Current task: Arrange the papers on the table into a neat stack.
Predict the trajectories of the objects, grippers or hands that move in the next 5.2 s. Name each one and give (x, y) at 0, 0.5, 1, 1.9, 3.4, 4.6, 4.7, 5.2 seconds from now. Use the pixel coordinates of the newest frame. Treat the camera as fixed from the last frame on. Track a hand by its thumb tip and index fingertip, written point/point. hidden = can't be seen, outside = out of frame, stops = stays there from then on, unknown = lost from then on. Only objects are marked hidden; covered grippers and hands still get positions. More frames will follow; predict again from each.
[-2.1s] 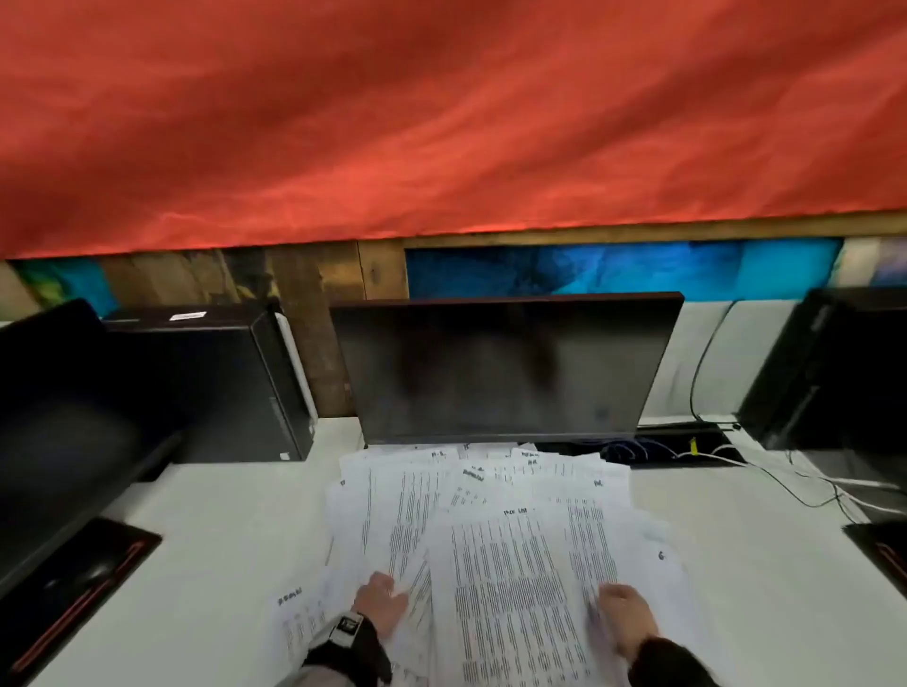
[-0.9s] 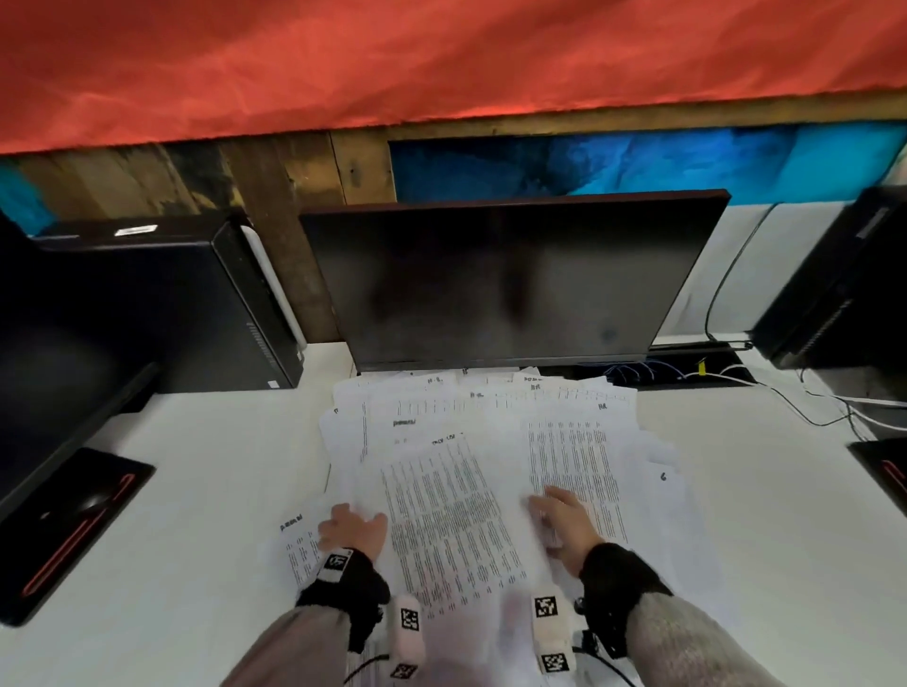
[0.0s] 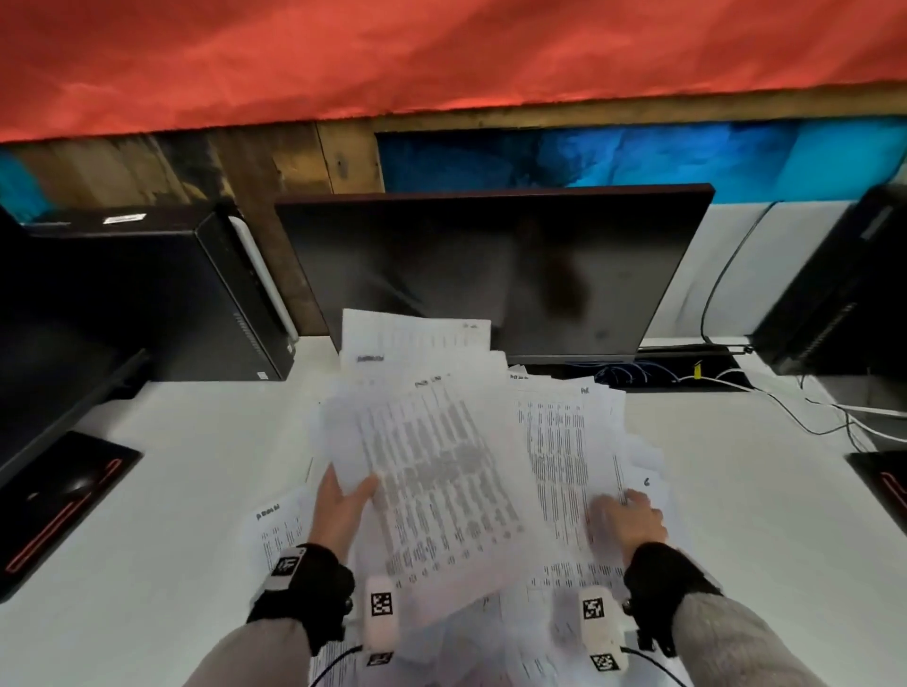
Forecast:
bundle of printed papers headed Task List: (437, 475) (533, 508) (563, 492) (405, 504) (461, 414) (455, 424) (456, 431) (464, 436)
left hand: (376, 477)/(365, 453) (491, 500)/(447, 477) (369, 495)/(330, 479) (355, 501)/(336, 503) (391, 401)/(369, 384) (435, 379)/(455, 367) (435, 376)/(439, 367) (389, 419)/(369, 395)
right hand: (605, 504)/(626, 497) (589, 530)/(592, 515) (625, 549)/(608, 518) (466, 511)/(466, 492) (509, 398)/(501, 381) (478, 377)/(467, 366) (499, 381)/(495, 382) (529, 427)/(536, 402)

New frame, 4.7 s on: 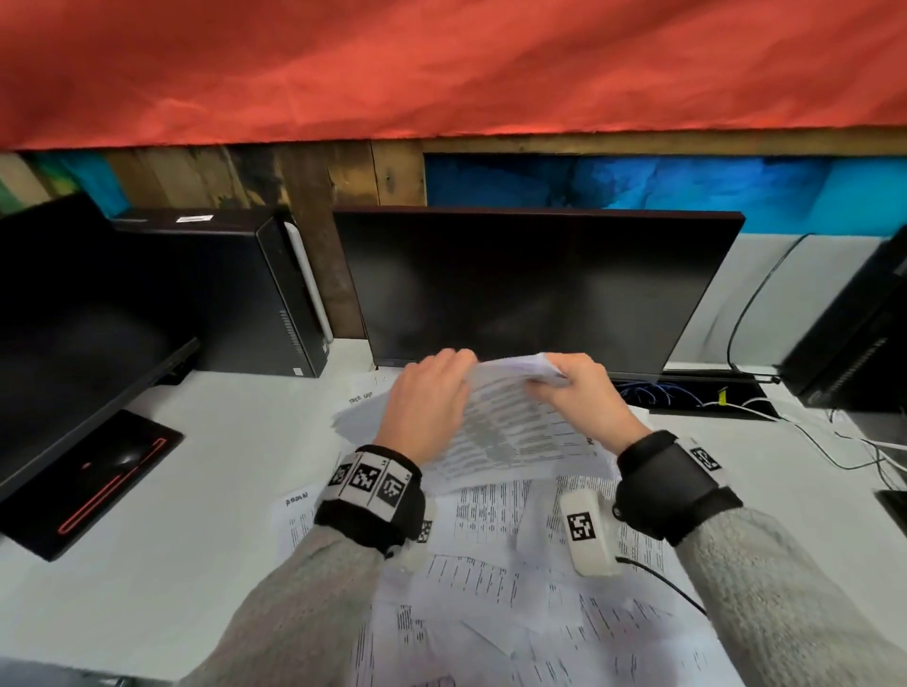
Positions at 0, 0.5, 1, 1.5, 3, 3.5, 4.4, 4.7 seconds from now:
bundle of printed papers headed Task List: (489, 425) (494, 433) (486, 431) (515, 432) (516, 403) (683, 518) (796, 575) (796, 575)
bundle of printed papers headed H.R.: hidden hidden hidden hidden hidden (507, 455) (507, 455) (563, 483)
left hand: (470, 375)/(474, 367) (422, 414)/(405, 390) (406, 382)/(408, 386) (485, 407)/(502, 392) (448, 406)/(435, 385) (579, 517)/(580, 487) (513, 507)/(504, 492) (462, 509)/(428, 491)
right hand: (529, 385)/(525, 386) (554, 432)/(562, 410) (579, 437)/(564, 384) (569, 411)/(569, 387) (583, 389)/(604, 356) (751, 552)/(740, 541) (674, 519)/(673, 509) (618, 523)/(638, 509)

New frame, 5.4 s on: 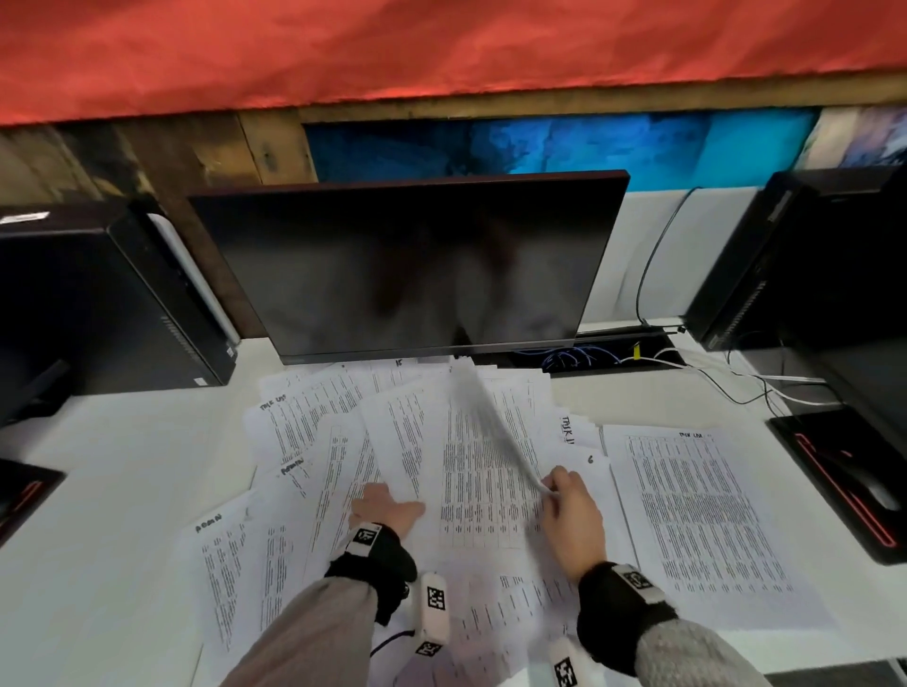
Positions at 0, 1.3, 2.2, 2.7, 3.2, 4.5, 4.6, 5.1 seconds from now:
bundle of printed papers headed H.R.: (489, 446) (476, 444) (454, 478) (443, 422) (439, 369) (426, 422) (424, 419) (416, 410)
left hand: (425, 507)/(374, 491) (325, 504)/(300, 514) (383, 508)/(361, 501) (342, 435)/(348, 432) (326, 430)/(339, 433) (364, 426)/(355, 405) (372, 427)/(361, 407) (365, 391)/(362, 386)
right hand: (548, 495)/(543, 494) (528, 497)/(537, 498) (514, 512)/(513, 501) (479, 462)/(501, 463) (483, 407)/(492, 388) (492, 400)/(484, 378) (482, 404)/(475, 379) (461, 388)/(481, 356)

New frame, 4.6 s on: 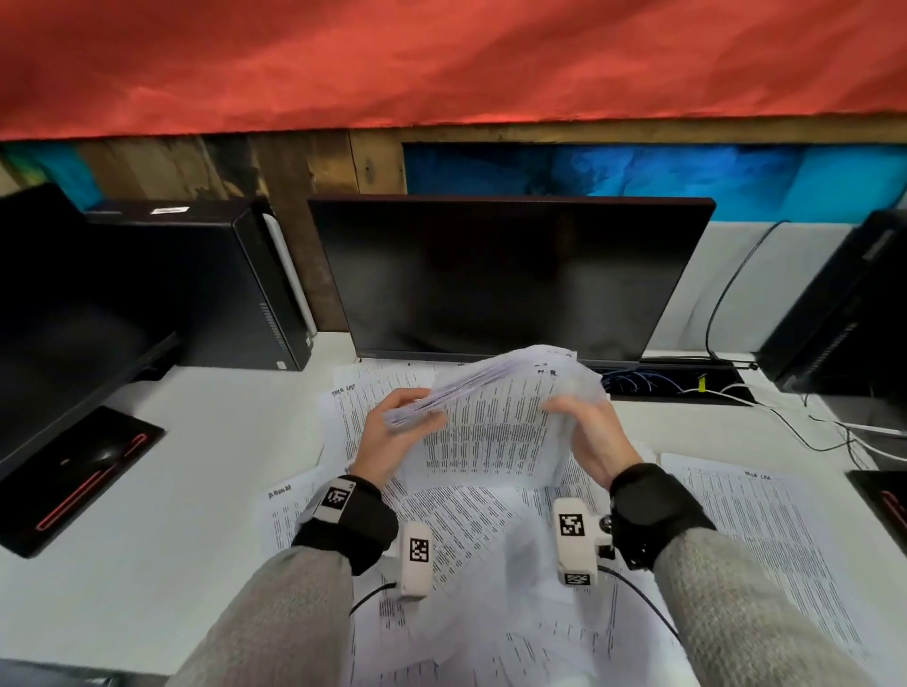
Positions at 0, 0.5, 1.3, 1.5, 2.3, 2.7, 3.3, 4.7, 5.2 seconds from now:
bundle of printed papers headed H.R.: (489, 418) (482, 409) (485, 404) (483, 422) (492, 426) (514, 396) (493, 416) (762, 548) (761, 548)
left hand: (442, 418)/(432, 399) (439, 385)/(435, 380) (399, 385)/(388, 369) (424, 407)/(399, 391) (456, 381)/(443, 388) (470, 377)/(479, 363) (442, 434)/(428, 415) (459, 513)/(446, 481) (399, 522)/(361, 501)
right hand: (546, 410)/(540, 386) (528, 393)/(548, 365) (555, 419)/(549, 405) (539, 429)/(553, 403) (566, 401)/(559, 396) (582, 428)/(637, 398) (555, 393)/(581, 361) (823, 570)/(854, 569) (653, 492)/(652, 486)

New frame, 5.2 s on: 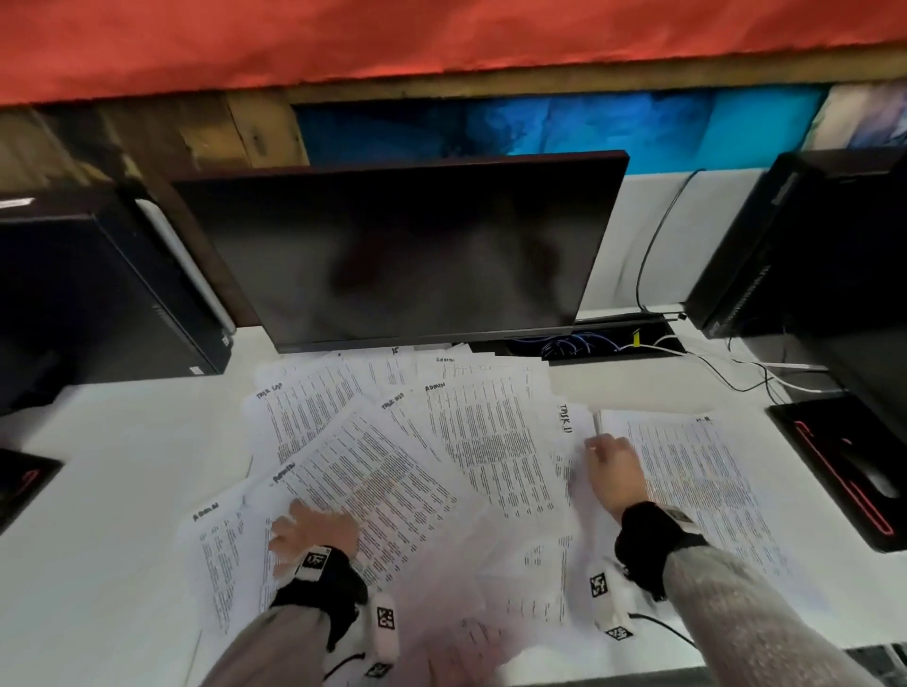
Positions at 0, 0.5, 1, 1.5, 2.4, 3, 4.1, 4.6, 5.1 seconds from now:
bundle of printed papers headed Admin: (368, 496) (383, 482) (361, 440) (343, 428) (447, 491) (512, 417) (329, 426) (344, 359) (379, 423)
left hand: (342, 523)/(299, 508) (325, 509)/(298, 491) (279, 453)/(269, 429) (274, 466)/(254, 477) (356, 488)/(353, 475) (295, 540)/(229, 536) (263, 439)/(257, 416) (312, 395)/(293, 384) (340, 428)/(328, 412)
right hand: (592, 455)/(592, 448) (525, 486)/(523, 468) (540, 513)/(524, 490) (554, 515)/(529, 497) (527, 523)/(523, 504) (570, 475)/(573, 460) (413, 450)/(416, 440) (437, 388)/(438, 366) (446, 389)/(442, 370)

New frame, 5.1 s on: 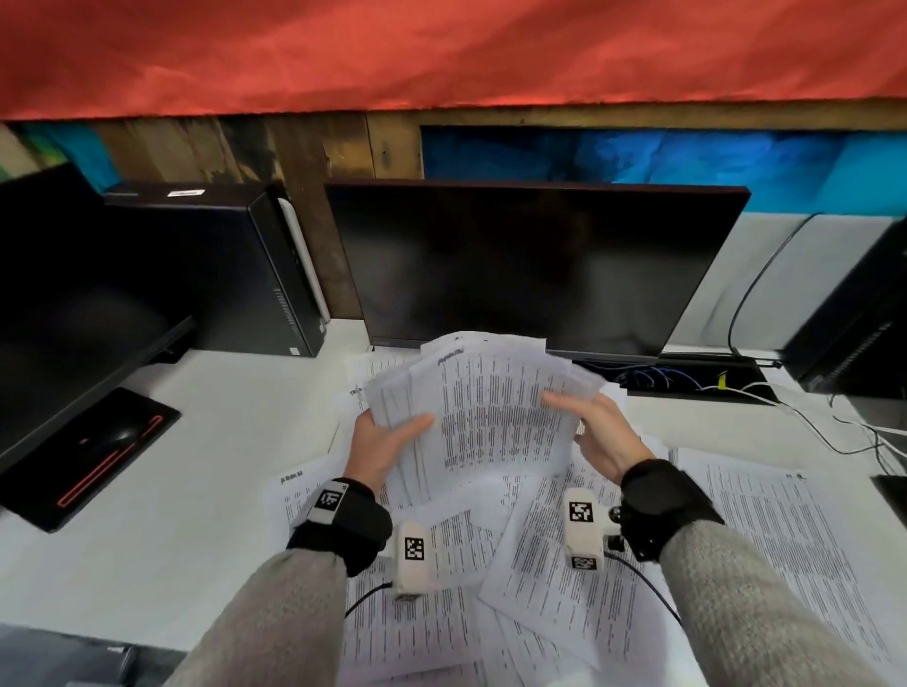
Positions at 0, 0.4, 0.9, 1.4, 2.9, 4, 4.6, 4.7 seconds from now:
bundle of printed papers headed Admin: (485, 414) (483, 402) (480, 406) (516, 394) (527, 429) (516, 403) (513, 394) (523, 401)
left hand: (431, 418)/(420, 402) (448, 419)/(424, 404) (432, 396)/(418, 390) (446, 360)/(423, 349) (505, 400)/(519, 390) (470, 412)/(457, 401) (460, 426)/(456, 414) (459, 426)/(454, 412)
right hand: (537, 397)/(532, 379) (521, 388)/(515, 371) (526, 371)/(569, 343) (583, 367)/(581, 359) (597, 418)/(619, 378) (579, 378)/(567, 330) (551, 424)/(547, 405) (559, 423)/(556, 407)

